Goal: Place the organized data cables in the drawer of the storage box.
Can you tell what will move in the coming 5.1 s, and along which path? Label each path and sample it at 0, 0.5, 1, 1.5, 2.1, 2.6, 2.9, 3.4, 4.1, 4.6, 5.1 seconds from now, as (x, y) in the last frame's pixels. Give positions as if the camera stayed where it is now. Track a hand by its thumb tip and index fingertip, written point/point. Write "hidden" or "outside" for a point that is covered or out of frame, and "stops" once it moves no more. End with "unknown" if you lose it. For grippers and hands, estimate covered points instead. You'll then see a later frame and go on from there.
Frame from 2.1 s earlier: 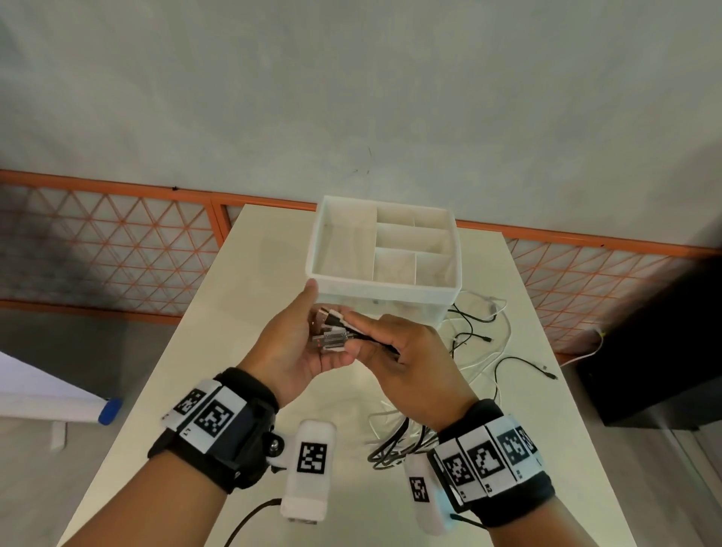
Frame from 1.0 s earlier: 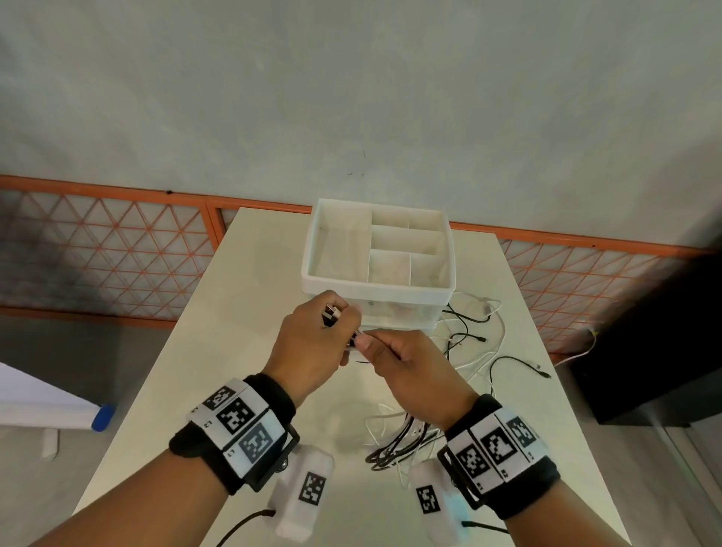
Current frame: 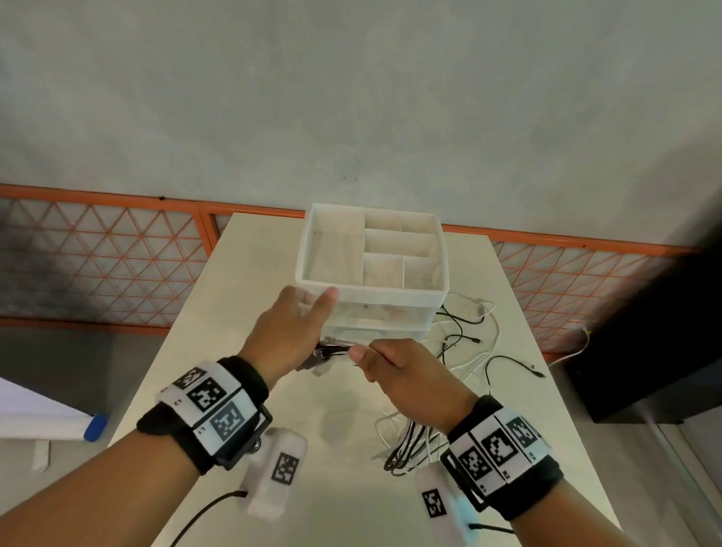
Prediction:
bundle of black and white data cables: (406, 395) (390, 325) (376, 322) (370, 328) (371, 360) (332, 327) (328, 327) (357, 346) (343, 350) (355, 349) (338, 312)
left hand: (335, 285)/(323, 306) (375, 277)/(357, 340) (366, 295)/(357, 339) (390, 269)/(396, 304) (389, 313)/(382, 364) (366, 258)/(364, 314) (363, 263)/(346, 320) (380, 351)/(364, 367) (372, 284)/(372, 340) (377, 316)/(377, 338) (366, 276)/(365, 298)
right hand: (353, 343)/(374, 381) (364, 322)/(367, 332) (385, 308)/(371, 311) (380, 298)/(357, 286) (377, 309)/(348, 280) (326, 390)/(330, 369) (369, 346)/(397, 373) (405, 335)/(411, 337) (374, 305)/(363, 321) (379, 308)/(358, 245) (344, 367)/(337, 293)

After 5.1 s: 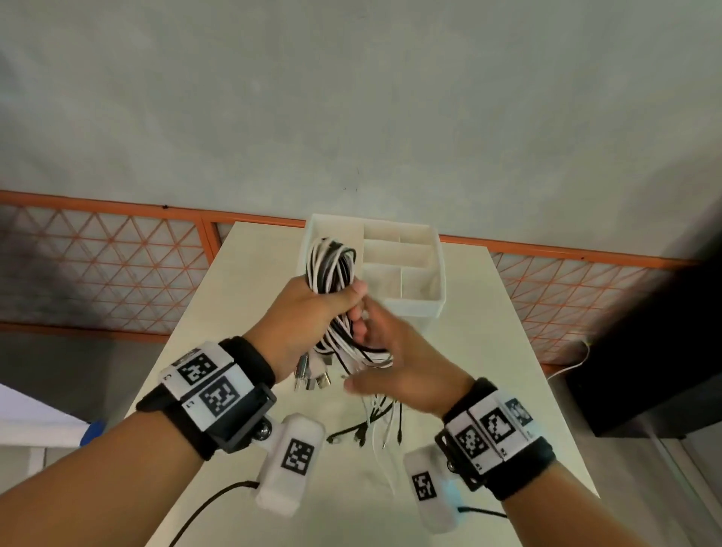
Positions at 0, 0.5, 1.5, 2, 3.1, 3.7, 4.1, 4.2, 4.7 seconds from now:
bundle of black and white data cables: (336, 321) (367, 365) (340, 341) (331, 327) (316, 303) (357, 349) (353, 343) (347, 343) (333, 339)
left hand: (364, 287)/(363, 308) (401, 374)/(383, 369) (394, 291)/(386, 320) (380, 293)/(378, 310) (337, 281)/(342, 271) (373, 369)/(383, 356) (369, 355)/(376, 325) (370, 350)/(372, 327) (353, 329)/(356, 326)
right hand: (342, 376)/(336, 303) (408, 345)/(414, 359) (369, 330)/(357, 340) (353, 329)/(344, 331) (344, 351)/(341, 321) (375, 347)/(371, 330) (374, 325)/(366, 304) (378, 313)/(366, 298) (379, 296)/(358, 284)

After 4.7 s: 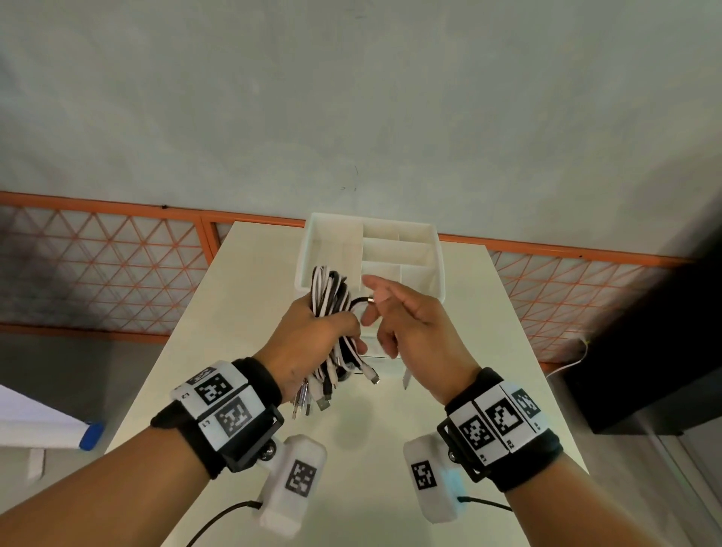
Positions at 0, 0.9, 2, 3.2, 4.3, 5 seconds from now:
bundle of black and white data cables: (333, 336) (335, 331) (351, 324) (341, 329) (341, 334) (346, 353)
left hand: (353, 326)/(356, 323) (366, 321)/(366, 315) (381, 331)/(376, 304) (368, 333)/(366, 318) (373, 328)/(374, 321) (376, 353)/(375, 344)
right hand: (379, 293)/(358, 282) (388, 282)/(379, 294) (372, 316)/(369, 321) (374, 314)/(363, 323) (365, 310)/(372, 288) (393, 286)/(385, 265)

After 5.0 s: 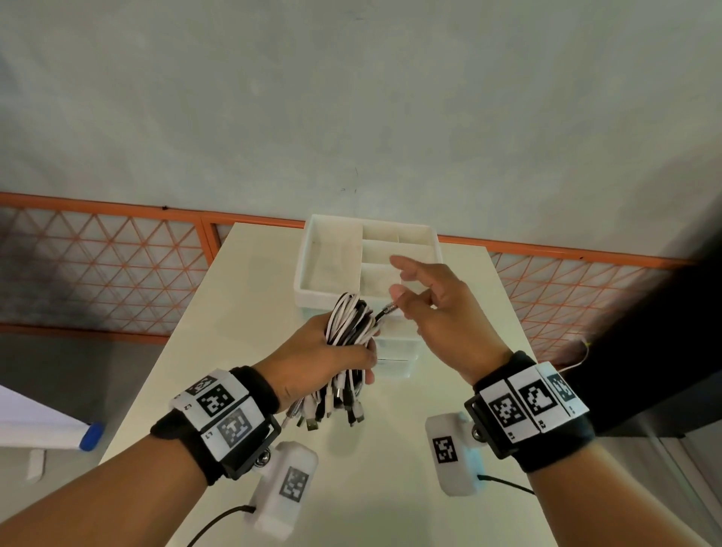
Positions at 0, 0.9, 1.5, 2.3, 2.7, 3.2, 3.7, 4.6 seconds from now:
bundle of black and white data cables: (344, 355) (353, 341) (345, 338) (345, 335) (337, 333) (348, 326) (348, 339) (338, 351)
left hand: (374, 356)/(374, 347) (398, 319)/(396, 324) (381, 313)/(389, 317) (376, 339)/(380, 330) (361, 324)/(370, 312) (375, 323)/(381, 312) (353, 337)/(363, 316) (339, 344)/(334, 335)
right hand: (392, 289)/(384, 267) (382, 334)/(378, 303) (384, 314)/(373, 296) (366, 319)/(369, 310) (367, 313)/(373, 269) (334, 365)/(347, 296) (328, 375)/(347, 300) (318, 391)/(333, 322)

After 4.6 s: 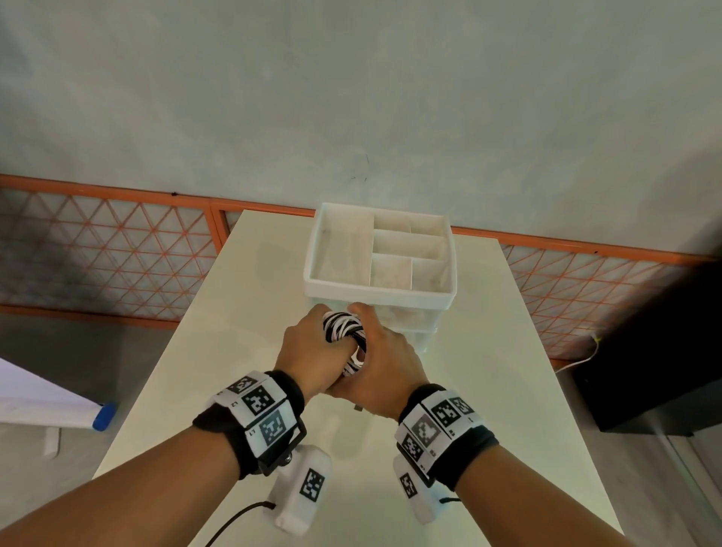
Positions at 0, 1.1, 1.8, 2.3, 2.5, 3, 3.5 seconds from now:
bundle of black and white data cables: (346, 342) (404, 345) (354, 369) (369, 364) (376, 363) (372, 346) (366, 337)
left hand: (349, 335)/(344, 326) (381, 381)/(374, 388) (339, 361)/(353, 350) (355, 365)/(344, 366) (357, 367)/(352, 370) (365, 362)/(359, 342) unknown
right hand: (327, 382)/(343, 313) (397, 371)/(398, 313) (367, 391)/(348, 349) (372, 390)/(367, 376) (364, 399)/(376, 380) (373, 384)/(382, 369) unknown

